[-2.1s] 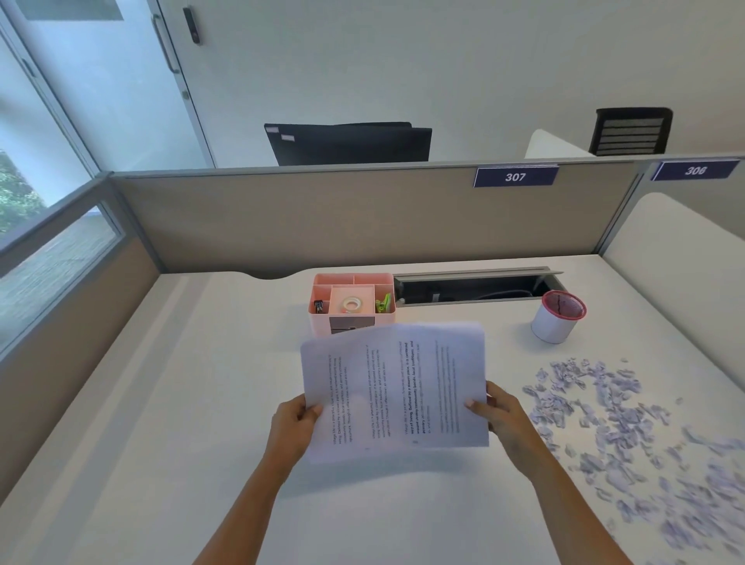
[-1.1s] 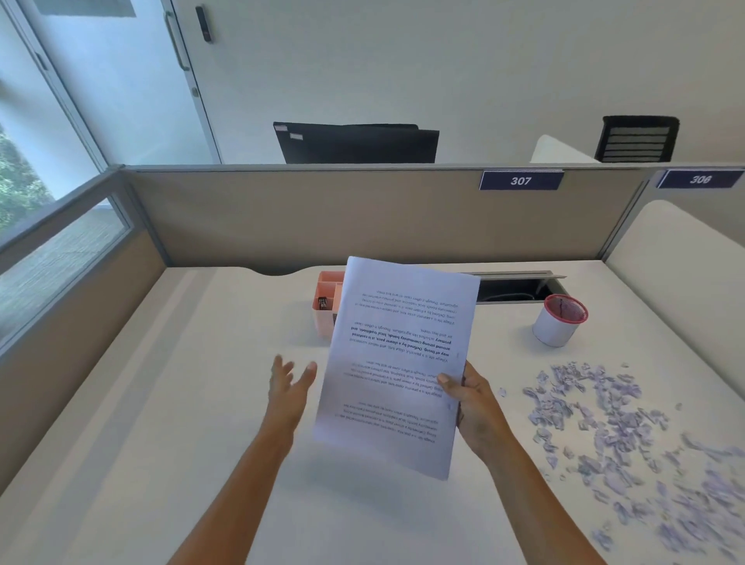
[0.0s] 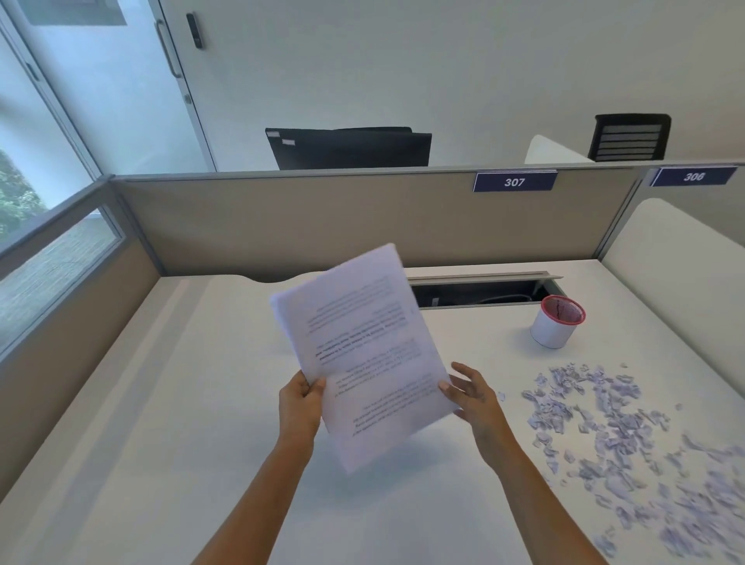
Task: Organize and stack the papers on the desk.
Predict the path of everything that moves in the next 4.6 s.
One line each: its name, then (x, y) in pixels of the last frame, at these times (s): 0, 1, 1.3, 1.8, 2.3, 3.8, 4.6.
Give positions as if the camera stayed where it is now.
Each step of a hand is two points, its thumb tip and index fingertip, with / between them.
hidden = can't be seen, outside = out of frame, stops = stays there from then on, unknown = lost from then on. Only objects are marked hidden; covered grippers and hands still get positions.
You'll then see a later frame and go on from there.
stack of printed papers: (363, 354) (396, 402) (401, 378) (397, 419) (351, 364) (226, 371) (247, 334)
left hand: (320, 384)/(326, 373) (314, 395)/(320, 395) (317, 395)/(322, 389) (317, 417)/(326, 408) (290, 419)/(292, 406) (156, 377)/(166, 379) (193, 334)/(196, 337)
right hand: (439, 382)/(448, 367) (459, 415)/(454, 395) (471, 405)/(463, 383) (468, 420)/(458, 405) (409, 390)/(404, 385) (242, 374)/(243, 359) (265, 323)/(265, 318)

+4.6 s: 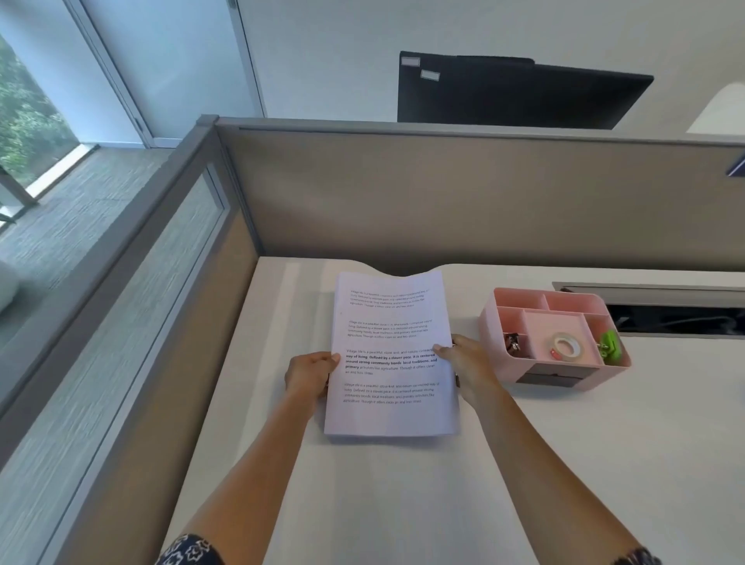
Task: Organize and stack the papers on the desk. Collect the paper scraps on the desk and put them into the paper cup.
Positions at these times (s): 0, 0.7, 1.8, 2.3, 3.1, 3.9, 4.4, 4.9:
left hand: (337, 357)/(336, 357) (325, 353)/(321, 347) outside/(391, 536) outside/(559, 553) outside/(632, 542) outside outside outside
right hand: (435, 352)/(432, 344) (441, 352)/(443, 351) outside/(508, 526) outside outside outside outside outside

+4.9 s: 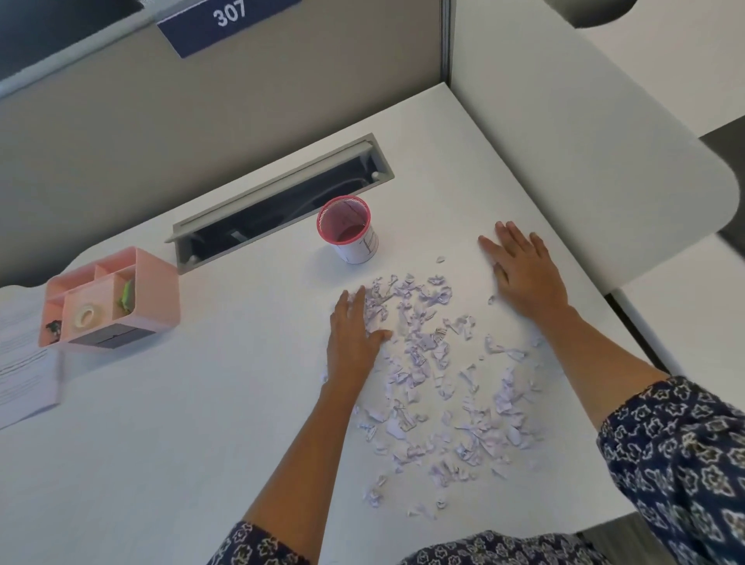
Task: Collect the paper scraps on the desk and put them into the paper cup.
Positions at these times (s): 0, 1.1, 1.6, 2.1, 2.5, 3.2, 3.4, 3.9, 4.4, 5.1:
handful of paper scraps: (372, 309) (343, 232) (352, 220) (351, 228) (350, 234) (350, 234) (350, 234) hidden hidden hidden
handful of paper scraps: hidden hidden hidden hidden (421, 295) (411, 328) (410, 330) (350, 222) (354, 218) hidden
left hand: (388, 328)/(361, 287) (349, 230)/(346, 225) (354, 214)/(343, 207) (363, 210)/(368, 205) (441, 294)/(408, 258) (414, 339)/(423, 330) (407, 328)/(415, 318) (358, 220)/(350, 212) (353, 216)/(342, 204) (451, 266)/(449, 241)

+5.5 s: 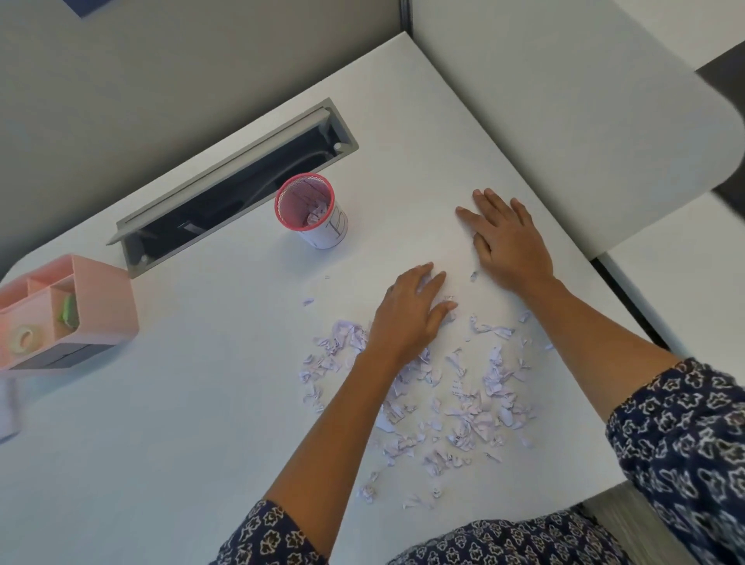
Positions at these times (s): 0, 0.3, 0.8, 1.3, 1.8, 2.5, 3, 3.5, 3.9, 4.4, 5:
handful of paper scraps: (435, 305) (429, 314) (406, 283) (315, 201) hidden hidden hidden hidden hidden hidden hidden
handful of paper scraps: hidden hidden hidden hidden hidden (366, 346) (382, 351) (337, 288) (301, 200) hidden hidden
left hand: (447, 301)/(437, 273) (425, 337)/(439, 314) (398, 288)/(411, 274) (308, 192)/(306, 182) (292, 192)/(299, 179) (399, 349)/(356, 311) (375, 351)/(387, 341) (341, 282)/(341, 269) (297, 193)/(294, 186) (318, 192)/(308, 178) (442, 346)/(413, 318)
right hand: (482, 232)/(466, 209) (482, 233)/(466, 209) (483, 233)/(466, 209) (483, 231)/(466, 209) (483, 231)/(466, 210) (484, 235)/(480, 212) (484, 245)/(480, 220) stops

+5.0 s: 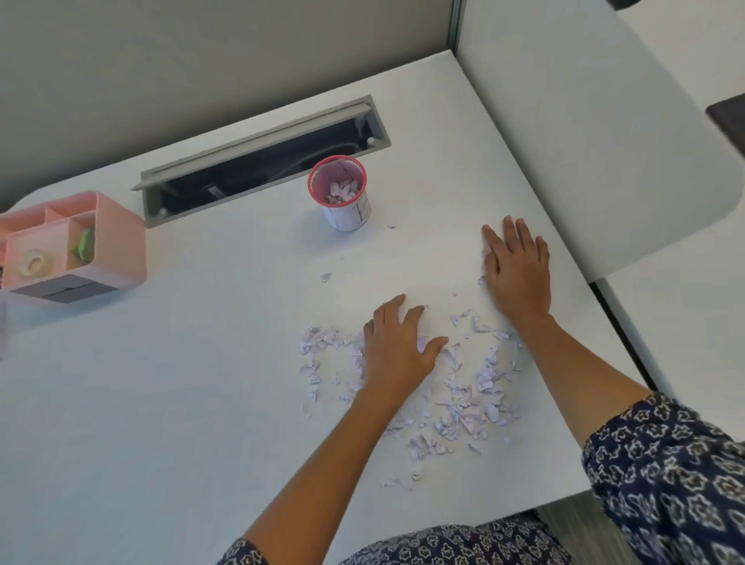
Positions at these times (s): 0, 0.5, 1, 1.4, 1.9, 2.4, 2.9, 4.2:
pile of paper scraps: (431, 390) (417, 396) (426, 411) (426, 411) (426, 411) (426, 411) (426, 411) (370, 421)
handful of paper scraps: hidden hidden (441, 371) (426, 355) (396, 313) (343, 196) (349, 179) hidden
left hand: (444, 337)/(419, 309) (480, 413)/(447, 347) (432, 384)/(446, 369) (414, 358)/(430, 348) (389, 314)/(399, 305) (340, 198)/(344, 187) (354, 179)/(347, 170) (256, 351)/(244, 323)
right hand: (497, 251)/(494, 233) (512, 254)/(503, 239) (583, 331)/(582, 311) (567, 343)/(580, 321) (542, 340)/(568, 314) (557, 335)/(568, 308) (550, 338)/(562, 310) (364, 370)/(425, 341)

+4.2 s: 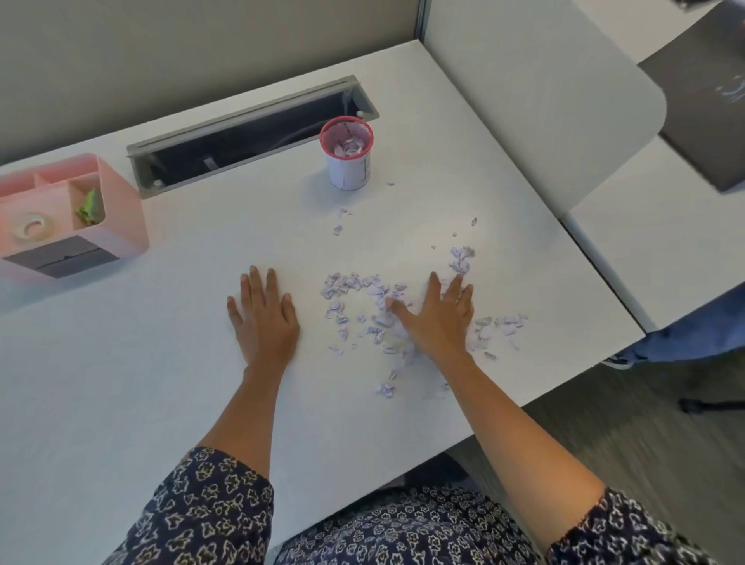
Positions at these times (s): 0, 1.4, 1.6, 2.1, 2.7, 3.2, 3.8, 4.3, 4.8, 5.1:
pile of paper scraps: (413, 326) (395, 322) (395, 322) (395, 322) (395, 322) (407, 326) (424, 332) (413, 333) (418, 344) (418, 344)
handful of paper scraps: hidden (367, 188) (350, 143) (341, 144) hidden hidden hidden hidden hidden hidden
handful of paper scraps: hidden hidden hidden hidden hidden hidden hidden (375, 297) (393, 313) (385, 282)
left hand: (281, 301)/(265, 277) (282, 269)/(269, 246) stops
right hand: (391, 299)/(437, 273) (358, 182)/(357, 176) (341, 137)/(345, 128) (330, 123)/(339, 114) (316, 247)/(322, 235) (321, 347)/(313, 310) (438, 257)/(458, 236) (372, 315)/(367, 288) (406, 323)/(391, 311) (389, 275)/(385, 267)

